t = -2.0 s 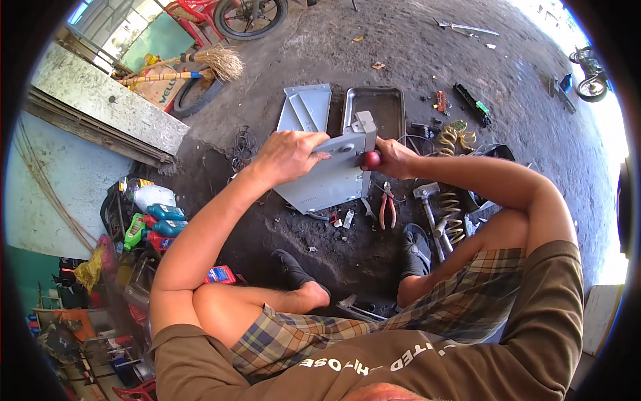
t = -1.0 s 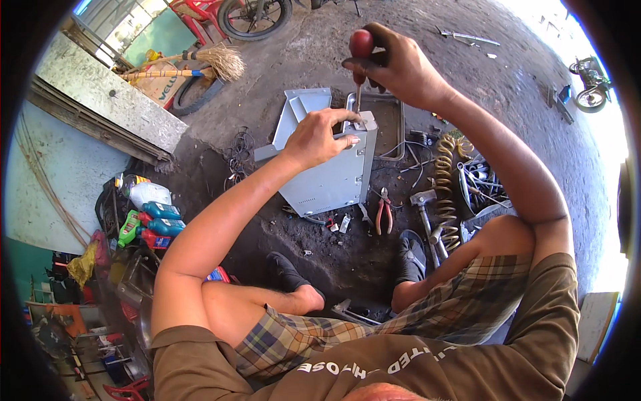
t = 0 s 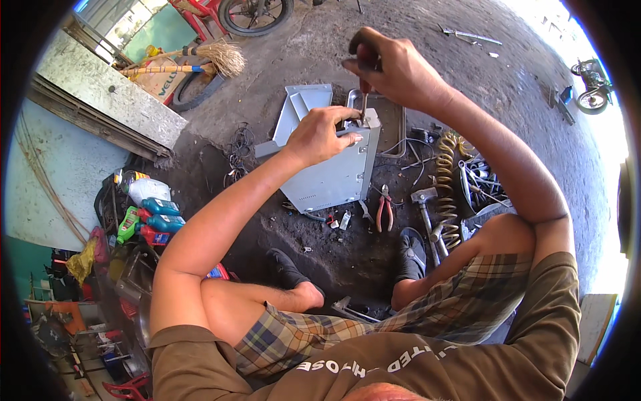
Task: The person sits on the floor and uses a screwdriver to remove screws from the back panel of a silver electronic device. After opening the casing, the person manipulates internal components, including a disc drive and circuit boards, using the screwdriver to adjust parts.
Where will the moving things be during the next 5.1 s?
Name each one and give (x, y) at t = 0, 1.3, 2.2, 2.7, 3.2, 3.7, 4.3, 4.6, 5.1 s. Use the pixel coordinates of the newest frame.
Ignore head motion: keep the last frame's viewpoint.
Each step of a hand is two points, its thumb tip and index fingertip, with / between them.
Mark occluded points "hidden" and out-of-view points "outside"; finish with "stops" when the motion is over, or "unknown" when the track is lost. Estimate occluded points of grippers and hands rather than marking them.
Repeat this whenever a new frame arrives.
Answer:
left hand: (358, 138)/(357, 115) (365, 145)/(363, 121) (365, 142)/(363, 120) (364, 140)/(364, 118) (364, 141)/(363, 118) (365, 140)/(363, 118) (372, 116)/(378, 109) (372, 116)/(372, 110) (371, 115)/(370, 107)
right hand: (352, 70)/(360, 55) (332, 35)/(341, 58) (336, 28)/(330, 53) (339, 29)/(340, 51) (322, 47)/(331, 71) (355, 75)/(369, 71) (362, 79)/(361, 63) (359, 72)/(369, 60) (353, 73)/(370, 59)

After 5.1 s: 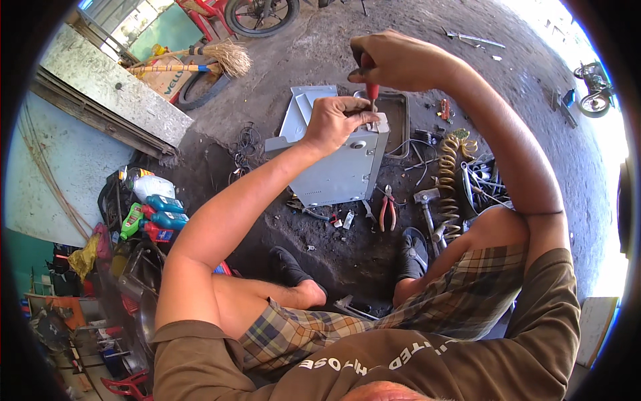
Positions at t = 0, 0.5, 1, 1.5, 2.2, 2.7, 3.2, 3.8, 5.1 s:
red-handled screwdriver: (371, 85) (368, 85) (368, 87) (365, 86) (366, 86) (362, 89) (360, 88) (357, 87) (391, 114)
left hand: (373, 117)/(372, 109) (380, 118)/(374, 110) (379, 116)/(370, 109) (377, 113)/(371, 112) (377, 114)/(367, 110) (381, 117)/(367, 119) (376, 121)/(362, 118) (368, 130)/(366, 120) (364, 127)/(360, 122)
right hand: (356, 76)/(372, 63) (356, 77)/(368, 64) (360, 76)/(367, 64) (359, 79)/(362, 62) (357, 80)/(362, 63) (350, 87)/(355, 65) (349, 88)/(354, 62) (357, 90)/(350, 75) (370, 113)/(378, 111)

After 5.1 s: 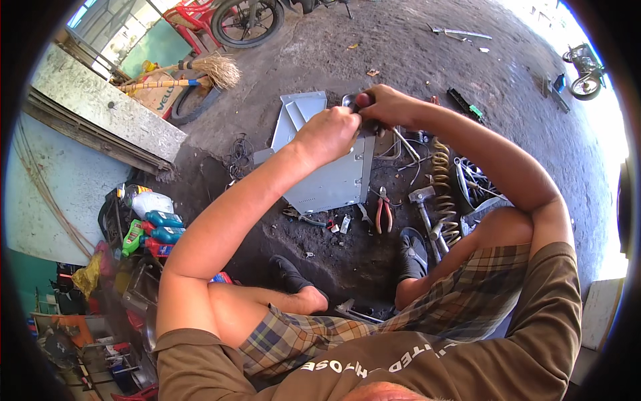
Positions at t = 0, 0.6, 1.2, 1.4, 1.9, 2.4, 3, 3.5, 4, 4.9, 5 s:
red-handled screwdriver: (379, 116) (378, 132) (395, 89) (373, 94) (369, 120) (359, 124) (343, 140) (388, 161) (390, 165) (381, 181) (375, 167)
silver DVD player chassis: (327, 175) (326, 173) (330, 172) (325, 173) (324, 175) (314, 179) (301, 182) (299, 188) (312, 212) (309, 205) (301, 194)
long front panel with green circuit board: (368, 163) (369, 161) (374, 159) (370, 160) (372, 164) (367, 168) (338, 163) (345, 153) (358, 160) (347, 200) (347, 200)
left hand: (353, 132)/(349, 127) (348, 112)/(344, 108) (346, 112)/(342, 107) (349, 128)/(343, 119) (343, 148)/(326, 137) (319, 157)/(300, 145) (283, 162)/(258, 154) (273, 177)/(254, 163) (289, 216)/(282, 200) (282, 196)/(280, 196) (277, 190)/(274, 190)
right hand: (358, 117)/(366, 115) (349, 102)/(359, 102) (371, 74)/(379, 80) (365, 111)/(364, 98) (369, 147)/(359, 118) (360, 151)/(357, 126) (325, 167)/(321, 132) (349, 177)/(336, 156) (364, 168)/(358, 159) (323, 176)/(315, 150) (319, 167)/(309, 131)

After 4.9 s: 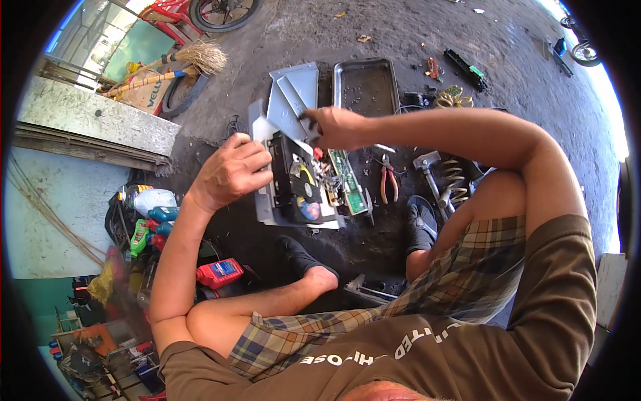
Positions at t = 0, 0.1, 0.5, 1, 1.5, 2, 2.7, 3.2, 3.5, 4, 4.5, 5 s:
red-handled screwdriver: (379, 145) (371, 130) (363, 137) (383, 165) hidden hidden hidden hidden hidden hidden hidden hidden
silver DVD player chassis: (296, 180) (286, 169) (276, 161) (269, 165) (269, 158) (260, 160) stops
colorful printed disc: (306, 190) (294, 187) (277, 171) (258, 174) (259, 162) (248, 164) (251, 167) (248, 171) stops
left hand: (262, 175)/(258, 175) (256, 168)/(252, 169) (239, 143)/(242, 141) (243, 151)/(234, 134) (244, 131)/(238, 120) (233, 136)/(232, 125) (233, 135)/(233, 128) (229, 142)/(228, 134) stops
right hand: (312, 146)/(300, 119) (306, 137)/(290, 98) (305, 143)/(298, 123) (364, 167)/(361, 155) (346, 163)/(343, 151) (280, 165)/(278, 149) (276, 161)/(270, 149) (276, 165)/(267, 154) (277, 167)/(269, 154) (275, 170)/(267, 158) (273, 173)/(262, 152) (275, 174)/(267, 160)

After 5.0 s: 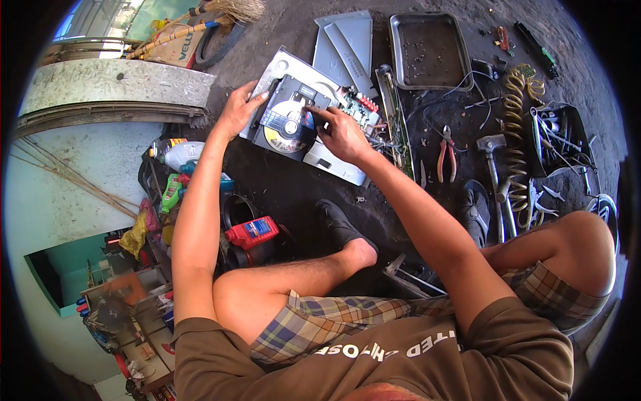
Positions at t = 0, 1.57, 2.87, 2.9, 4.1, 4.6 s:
red-handled screwdriver: hidden hidden hidden hidden (366, 101) (378, 66)
colorful printed disc: (289, 126) (289, 126) (288, 127) (289, 127) (291, 128) (293, 110)
left hand: (269, 94)/(267, 84) (267, 94)/(267, 85) (268, 96)/(263, 84) (268, 96)/(263, 84) (275, 123)/(267, 79) (277, 104)/(266, 59)
right hand: (323, 132)/(314, 115) (323, 139)/(309, 116) (325, 141)/(314, 121) (325, 141)/(314, 121) (386, 87)/(378, 102) (400, 51)/(393, 66)

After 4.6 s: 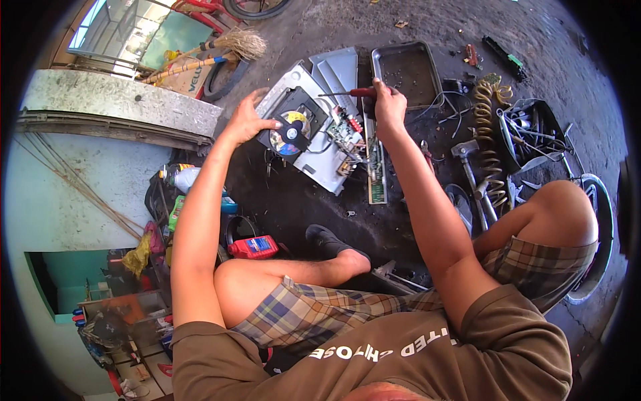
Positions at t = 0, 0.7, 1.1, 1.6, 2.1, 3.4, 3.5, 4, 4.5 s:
red-handled screwdriver: (358, 92) (339, 74) (322, 56) (327, 107) (312, 127) (311, 128) (307, 129) stops
left hand: (278, 127)/(268, 91) (286, 122)/(272, 82) (284, 118)/(267, 84) (287, 121)/(268, 84) stops
right hand: (374, 78)/(370, 91) (356, 59)/(348, 72) (335, 58)/(334, 61) (336, 103)/(337, 108) (321, 124)/(324, 126) (320, 129)/(323, 128) (315, 131)/(319, 129) (312, 123)/(313, 124) (314, 135)/(307, 122)

